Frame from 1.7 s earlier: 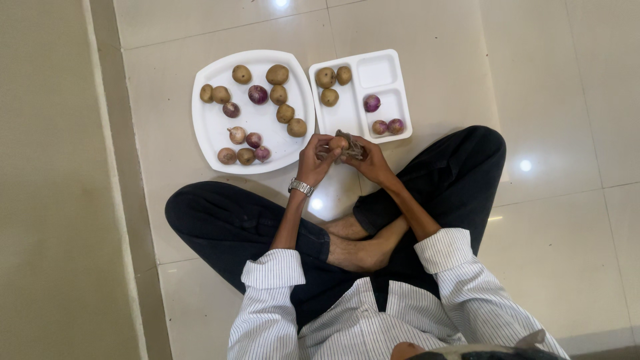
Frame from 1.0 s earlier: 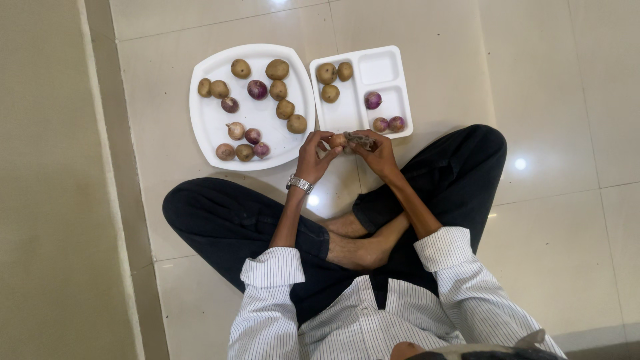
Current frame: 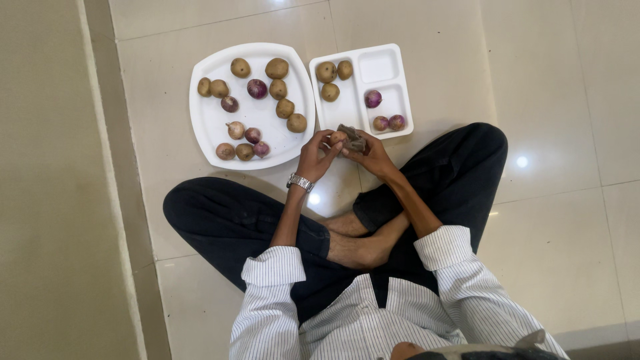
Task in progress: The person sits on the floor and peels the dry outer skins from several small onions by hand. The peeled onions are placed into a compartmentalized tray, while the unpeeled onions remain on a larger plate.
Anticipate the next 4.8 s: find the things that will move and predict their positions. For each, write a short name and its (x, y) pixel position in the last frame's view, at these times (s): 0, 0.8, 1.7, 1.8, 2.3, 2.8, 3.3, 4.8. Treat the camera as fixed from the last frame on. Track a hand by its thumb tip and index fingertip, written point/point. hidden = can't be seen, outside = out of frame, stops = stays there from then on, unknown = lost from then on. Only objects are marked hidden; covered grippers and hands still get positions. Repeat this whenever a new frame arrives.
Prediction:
small pale pinkish-brown onion: (339, 139) (338, 140) (332, 147) (332, 148) (331, 149) (334, 145) stops
small grey cloth: (352, 138) (355, 137) (352, 148) (349, 150) (344, 152) (357, 141) stops
left hand: (341, 146)/(334, 133) (342, 148)/(338, 134) (328, 136)/(330, 148) (326, 134)/(330, 150) (325, 133)/(330, 147) (328, 134)/(331, 145) (333, 137)/(335, 144) (341, 156)/(336, 134)

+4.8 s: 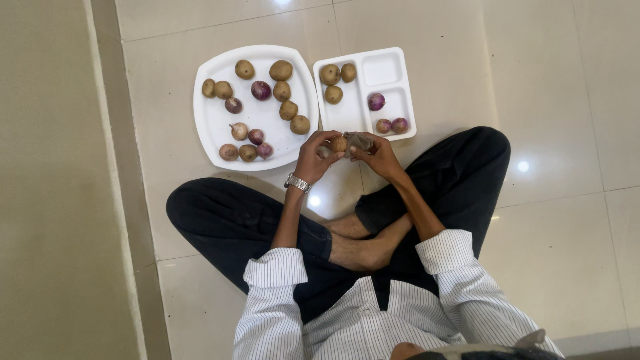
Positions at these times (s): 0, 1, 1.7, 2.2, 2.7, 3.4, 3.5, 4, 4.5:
small grey cloth: (358, 143) (359, 143) (344, 158) (351, 149) (351, 149) (349, 157) (353, 150) (358, 149) (359, 148)
left hand: (344, 157)/(339, 135) (342, 158)/(340, 136) (341, 165)/(339, 142) (347, 168)/(338, 143) (344, 162)/(336, 141) (347, 162)/(338, 141) (347, 162)/(339, 142) (344, 158)/(339, 140) (332, 141)/(343, 134)
right hand: (351, 149)/(348, 137) (350, 146)/(346, 137) (358, 166)/(341, 149) (348, 153)/(347, 137) (348, 160)/(353, 145) (348, 159)/(349, 140) (350, 158)/(352, 139) (352, 151)/(358, 137) (353, 151)/(361, 137)

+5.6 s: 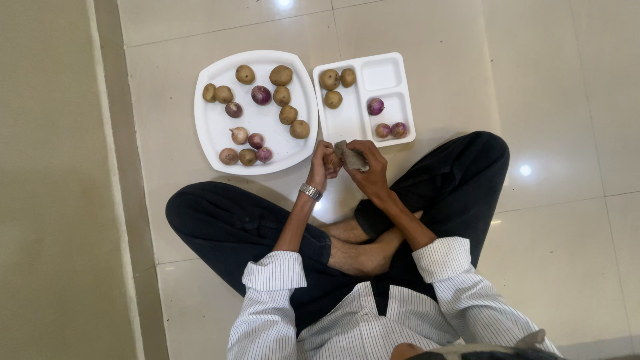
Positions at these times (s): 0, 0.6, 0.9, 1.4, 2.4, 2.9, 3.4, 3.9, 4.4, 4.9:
small pale pinkish-brown onion: (332, 160) (326, 160) (324, 165) (323, 160) (323, 158) (327, 159) (308, 155) (300, 149) (312, 152) (308, 153)
small grey cloth: (350, 156) (342, 164) (340, 168) (337, 170) (343, 163) (346, 159) (318, 195) (327, 184) (337, 173) (346, 162)
left hand: (326, 146)/(331, 151) (325, 148)/(326, 152) (321, 154)/(319, 160) (310, 138)/(316, 161) (325, 143)/(323, 150) (326, 143)/(324, 150) (305, 141)/(302, 144) (295, 135)/(294, 141) (307, 137)/(312, 143) (305, 135)/(311, 145)
right hand: (345, 166)/(349, 147) (337, 172)/(341, 156) (334, 179)/(338, 162) (335, 179)/(336, 161) (338, 169)/(344, 153) (340, 168)/(346, 150) (327, 203)/(316, 188) (308, 187)/(306, 176) (298, 209)/(298, 203) (343, 169)/(349, 158)

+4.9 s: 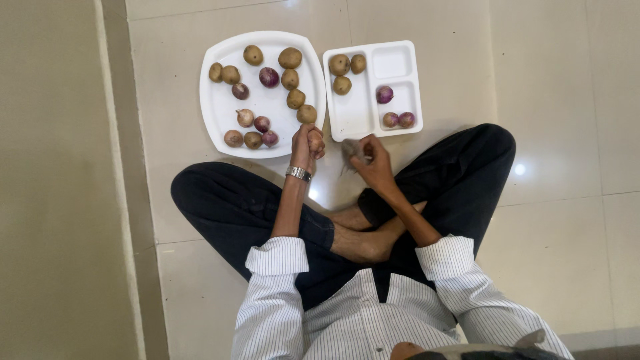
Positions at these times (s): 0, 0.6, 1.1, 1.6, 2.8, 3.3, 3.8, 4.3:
small pale pinkish-brown onion: (315, 141) (330, 146) (326, 149) (345, 144) (338, 147) (339, 150) (336, 149) (350, 140)
small grey cloth: (353, 152) (346, 153) (342, 165) (364, 141) (358, 148) (364, 143) (351, 145) (366, 135)
left hand: (313, 122)/(318, 133) (312, 125)/(324, 148) (320, 128)/(323, 144) (341, 133)/(346, 134) (355, 152)/(354, 145) (335, 131)/(344, 139) (335, 133)/(339, 139) (353, 146)/(348, 129)
right hand: (350, 159)/(356, 148) (344, 167)/(343, 145) (339, 172)/(343, 151) (361, 148)/(370, 138) (365, 141)/(364, 142) (366, 138)/(367, 131) (351, 159)/(349, 143) (368, 139)/(366, 129)

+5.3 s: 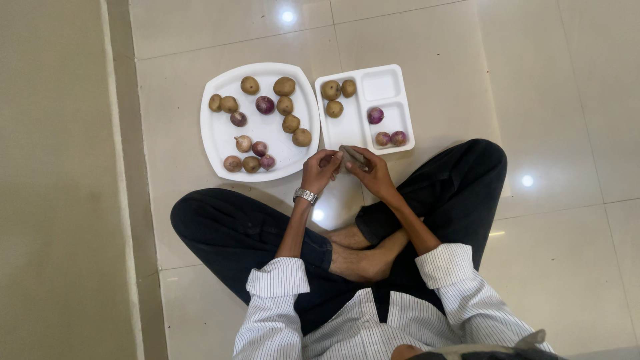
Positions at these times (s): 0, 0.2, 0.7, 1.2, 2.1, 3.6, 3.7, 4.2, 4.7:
small grey cloth: (352, 157) (346, 160) (350, 159) (349, 161) (342, 169) (345, 163) (346, 162) (339, 170) (344, 165)
left hand: (340, 155)/(339, 156) (337, 155)/(339, 156) (342, 156)/(338, 157) (334, 155)/(337, 163) (329, 150)/(332, 158) stops
right hand: (346, 166)/(348, 148) (347, 168)/(347, 150) (348, 164)/(346, 148) (345, 169)/(344, 150) (345, 179)/(338, 157) (344, 175)/(338, 154) stops

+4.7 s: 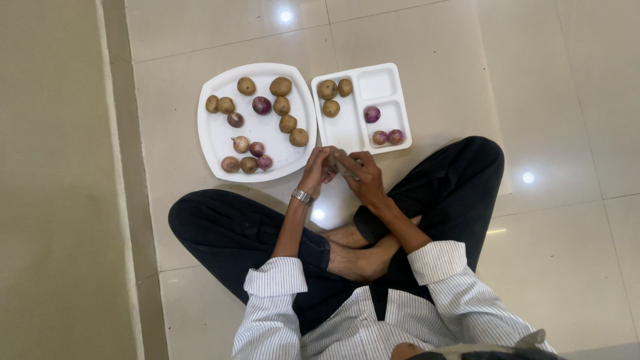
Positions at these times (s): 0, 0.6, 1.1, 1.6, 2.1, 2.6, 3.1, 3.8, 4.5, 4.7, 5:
right hand: (343, 170)/(339, 152) (340, 174)/(333, 157) (342, 172)/(335, 153) (342, 171)/(336, 153) (344, 172)/(338, 154) (343, 175)/(337, 158) (339, 181)/(333, 165) (346, 172)/(339, 156) (345, 173)/(338, 158) (348, 169)/(342, 152) (348, 175)/(341, 160)

